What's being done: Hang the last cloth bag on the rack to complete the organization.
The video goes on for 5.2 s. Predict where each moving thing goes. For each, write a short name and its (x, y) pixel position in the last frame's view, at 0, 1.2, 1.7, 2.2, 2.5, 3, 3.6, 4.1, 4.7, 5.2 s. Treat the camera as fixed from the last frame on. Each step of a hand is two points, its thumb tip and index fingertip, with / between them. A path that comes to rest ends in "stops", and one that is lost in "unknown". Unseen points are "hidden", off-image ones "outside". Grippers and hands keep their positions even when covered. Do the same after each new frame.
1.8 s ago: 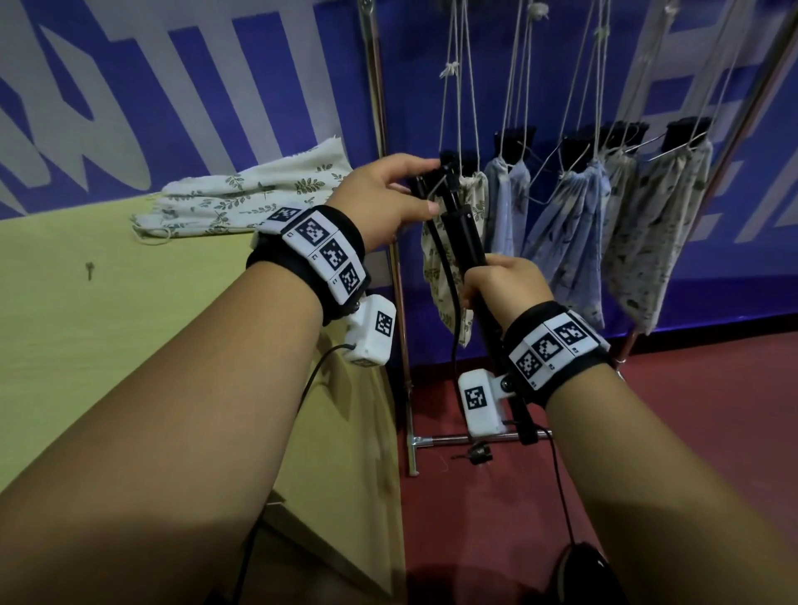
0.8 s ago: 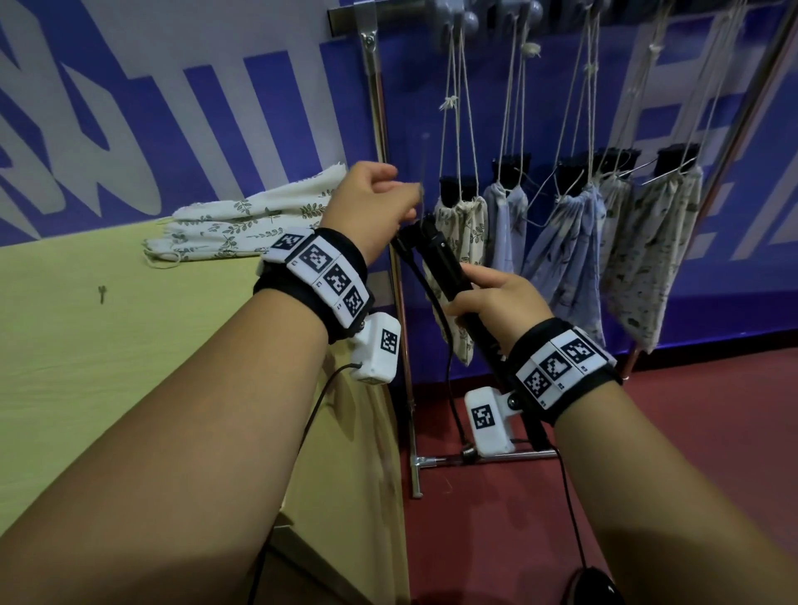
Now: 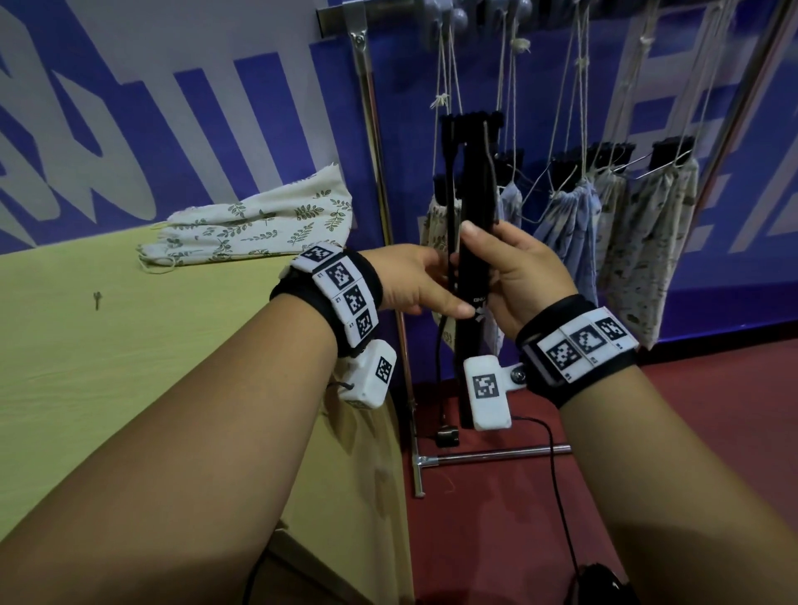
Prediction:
black hand pump with hose: (471, 268) (455, 214) (457, 203) (473, 218) (469, 224) (502, 191) (526, 196) (533, 201) (549, 195) (555, 203)
left hand: (472, 311)/(468, 279) (452, 273)/(444, 265) (440, 289)/(442, 278) (434, 280)/(426, 284) (437, 284)/(431, 287) (430, 321)/(431, 310) (443, 319)/(444, 302) (450, 308)/(446, 299) (454, 296)/(456, 292) (437, 284)/(451, 283)
right hand: (463, 235)/(456, 232) (455, 267)/(451, 247) (440, 251)/(451, 242) (458, 246)/(463, 255) (457, 243)/(456, 245) (487, 228)/(470, 224) (507, 219)/(488, 231) (517, 216)/(494, 227) (533, 208)/(494, 228) (497, 226)/(499, 236)

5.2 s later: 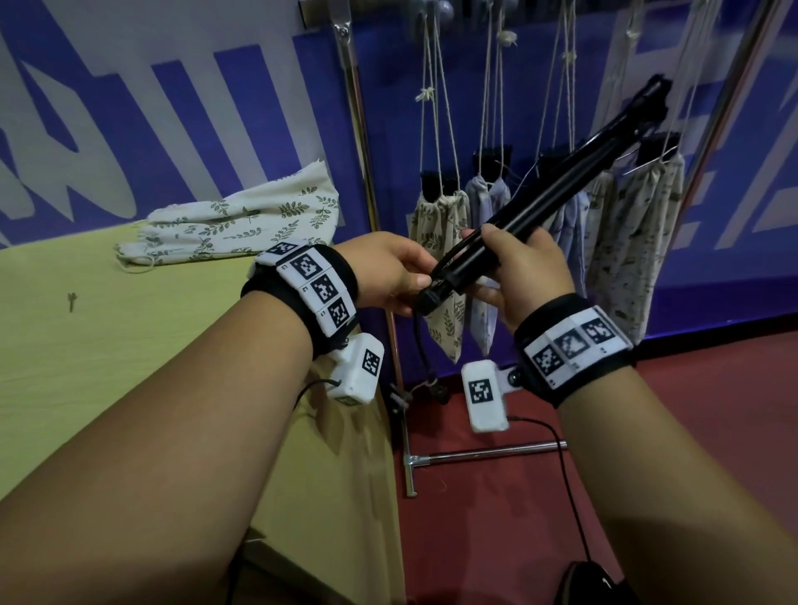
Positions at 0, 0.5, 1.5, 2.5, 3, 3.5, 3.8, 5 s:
black hand pump with hose: (542, 200) (519, 273) (433, 350) (472, 362) (454, 354) (333, 381) (295, 399) (229, 326)
left hand: (424, 282)/(438, 281) (430, 301)/(454, 281) (404, 284)/(413, 292) (437, 239)/(432, 260) (351, 188)/(362, 205) (184, 191)/(213, 199) (105, 194)/(140, 208) unknown
right hand: (484, 222)/(487, 233) (489, 256)/(471, 288) (415, 258)/(409, 256) (447, 227)/(459, 254) (379, 184)/(385, 212) (211, 163)/(227, 183) (120, 156)/(156, 184) (53, 200)/(78, 214)

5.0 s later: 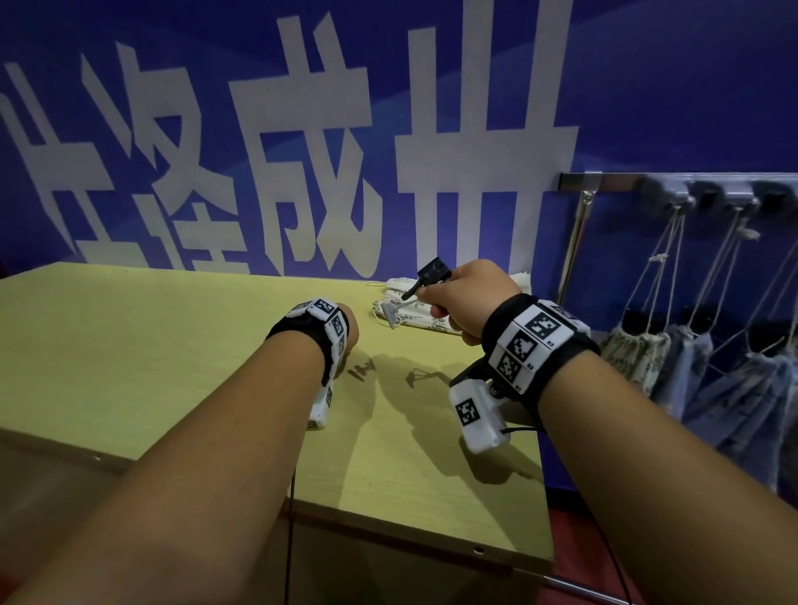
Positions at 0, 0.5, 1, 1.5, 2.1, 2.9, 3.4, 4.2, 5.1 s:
black hand pump with hose: (505, 402) (551, 437) (569, 463) (566, 498) (683, 491) (649, 498) (648, 503) stops
small metal inflation needle: hidden hidden hidden (484, 266) (591, 301) (599, 340) (597, 349) stops
right hand: (423, 291)/(430, 301) (446, 294)/(452, 301) (459, 297)/(465, 308) (534, 291)/(535, 305) (667, 326)/(663, 338) (654, 381)/(638, 387) (650, 386)/(639, 389) (642, 385)/(636, 382) (641, 388)/(634, 386)

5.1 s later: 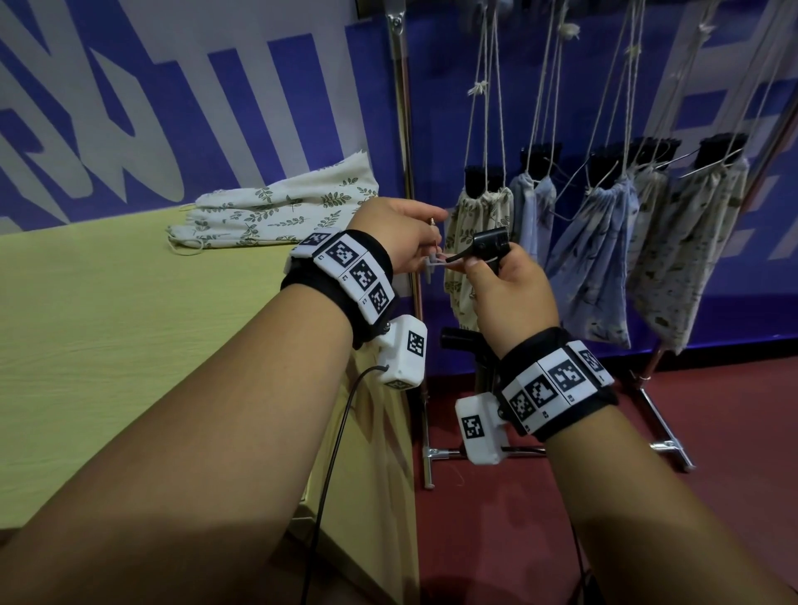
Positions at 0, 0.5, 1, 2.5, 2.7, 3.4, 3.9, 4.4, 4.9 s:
black hand pump with hose: (486, 380) (486, 380) (484, 378) (495, 371) (493, 370) (493, 371) (488, 368) (489, 355) (455, 366)
left hand: (432, 239)/(447, 220) (434, 243)/(453, 230) (442, 241)/(454, 237) (444, 221)/(455, 229) (448, 215)/(454, 235) (445, 228)/(457, 228) (440, 235)/(451, 234) (447, 295)/(462, 292) (456, 293)/(466, 292)
right hand: (471, 255)/(467, 255) (471, 251)/(462, 256) (483, 258)/(463, 258) (484, 249)/(480, 240) (484, 252)/(481, 244) (486, 250)/(482, 247) (476, 248)/(472, 245) (493, 254)/(483, 243) (508, 234)/(500, 254)

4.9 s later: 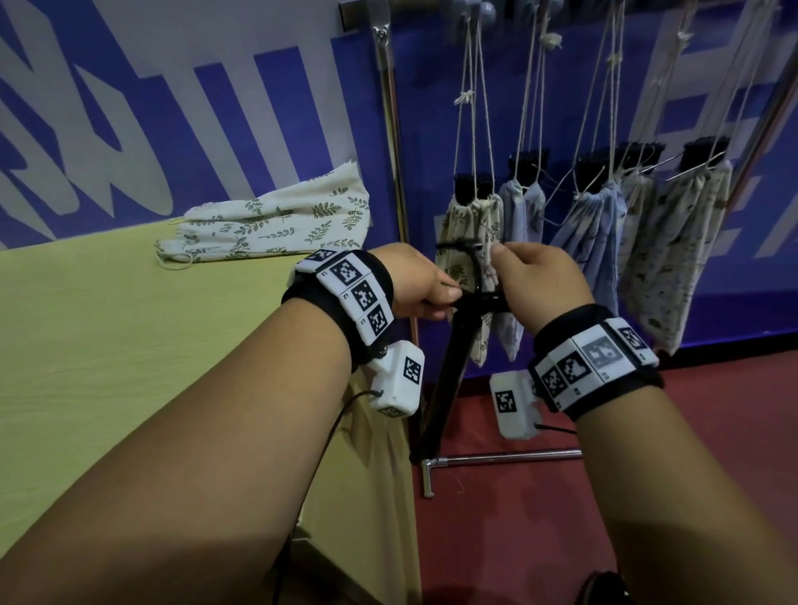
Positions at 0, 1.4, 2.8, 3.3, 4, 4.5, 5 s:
black hand pump with hose: (450, 374) (497, 359) (481, 361) (465, 325) (453, 318) (437, 339) (490, 353)
white leaf-print drawstring bag: (271, 222) (271, 222) (271, 222) (298, 218) (325, 266) (309, 286) (326, 309)
left hand: (449, 300)/(459, 299) (432, 266)/(442, 253) (431, 266)/(440, 258) (309, 204)/(309, 210) (269, 247)/(297, 241) (176, 322)/(240, 319) (343, 264)/(344, 250)
right hand: (499, 241)/(491, 261) (448, 284)/(458, 275) (437, 290)/(445, 280) (387, 196)/(393, 210) (368, 170)/(377, 191) (336, 172)/(345, 195) (398, 154)/(404, 187)

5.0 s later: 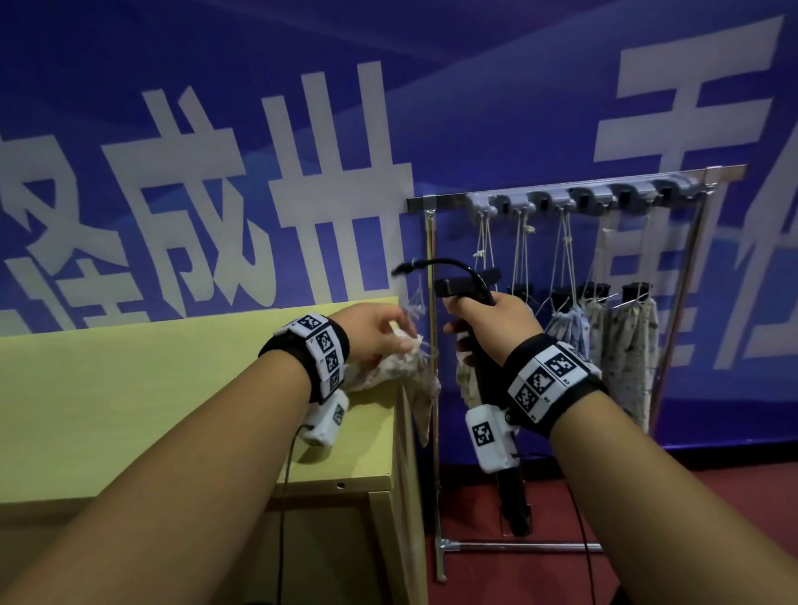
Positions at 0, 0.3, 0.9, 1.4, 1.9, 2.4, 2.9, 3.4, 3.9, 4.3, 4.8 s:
black hand pump with hose: (491, 393) (523, 380) (551, 399) (496, 427) (504, 427) (517, 433) (513, 437) (508, 439) (515, 437) (529, 448) (500, 400)
white leaf-print drawstring bag: (401, 368) (473, 390) (501, 410) (473, 404) (470, 405) (471, 403) (470, 401) (469, 412) (468, 414) (458, 397) (457, 384)
left hand: (414, 344)/(415, 337) (469, 324)/(482, 321) (499, 343)/(492, 346) (463, 362)/(471, 361) (457, 361)/(460, 361) (441, 357)/(449, 346) (450, 350)/(450, 361) (457, 339)/(445, 356) (444, 357)/(450, 357) (457, 345)/(443, 351) (456, 329)/(445, 338)
right hand: (449, 295)/(450, 309) (500, 273)/(497, 294) (531, 311)/(532, 315) (488, 349)/(485, 351) (497, 351)/(491, 356) (501, 358)/(495, 364) (493, 363)/(489, 369) (489, 365)/(484, 370) (497, 378)/(492, 385) (494, 384)/(500, 396) (485, 400)/(492, 405)

